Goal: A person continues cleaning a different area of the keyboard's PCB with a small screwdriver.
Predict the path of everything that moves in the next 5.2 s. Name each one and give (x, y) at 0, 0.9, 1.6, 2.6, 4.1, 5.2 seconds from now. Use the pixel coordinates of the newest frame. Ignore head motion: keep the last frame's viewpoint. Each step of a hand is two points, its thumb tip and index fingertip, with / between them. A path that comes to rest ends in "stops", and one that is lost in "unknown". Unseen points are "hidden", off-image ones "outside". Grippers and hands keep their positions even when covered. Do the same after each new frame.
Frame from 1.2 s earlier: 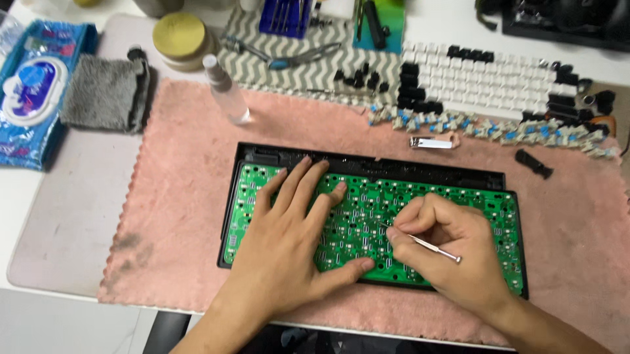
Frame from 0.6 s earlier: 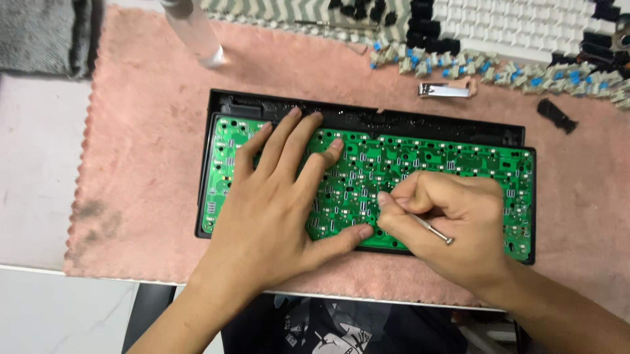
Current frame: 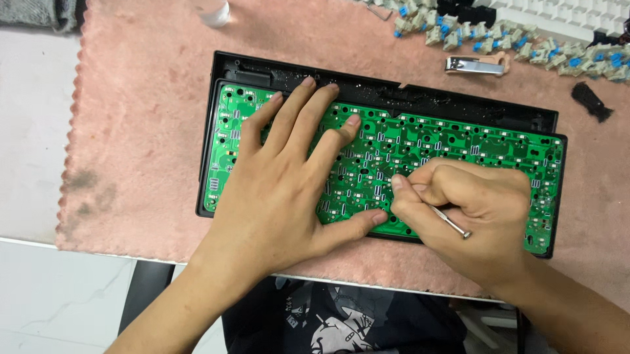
small silver screwdriver: (436, 211) (440, 209) (435, 207) (447, 171) (532, 180) (451, 151)
green keyboard circuit board in black frame: (382, 167) (382, 167) (382, 167) (382, 167) (383, 173) (299, 279)
left hand: (388, 214)/(354, 126) (386, 213)/(352, 125) (387, 209)/(354, 125) (397, 173)/(348, 78) (374, 243)/(377, 73) (244, 255)/(267, 232)
right hand: (395, 176)/(443, 219) (394, 177)/(436, 218) (395, 176)/(447, 217) (407, 168)/(458, 174) (494, 167)/(549, 185) (401, 176)/(445, 190)

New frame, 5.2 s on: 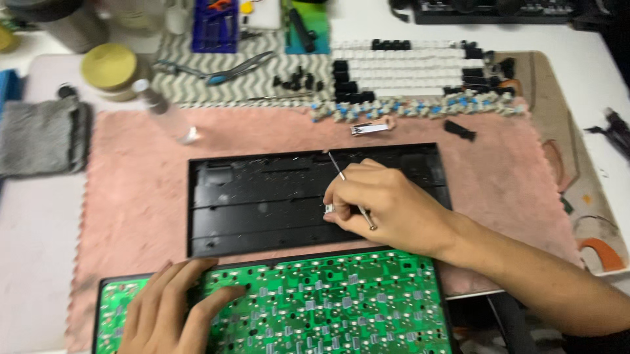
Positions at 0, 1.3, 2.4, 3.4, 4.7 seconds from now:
small silver screwdriver: (351, 190) hidden (349, 216) (352, 204) (347, 218)
green keyboard circuit board in black frame: (276, 323) (319, 213) (306, 208) stops
left hand: (221, 307)/(239, 284) (325, 267)/(280, 180) (304, 223)/(280, 197) (302, 224)/(270, 204) (297, 222)/(268, 203)

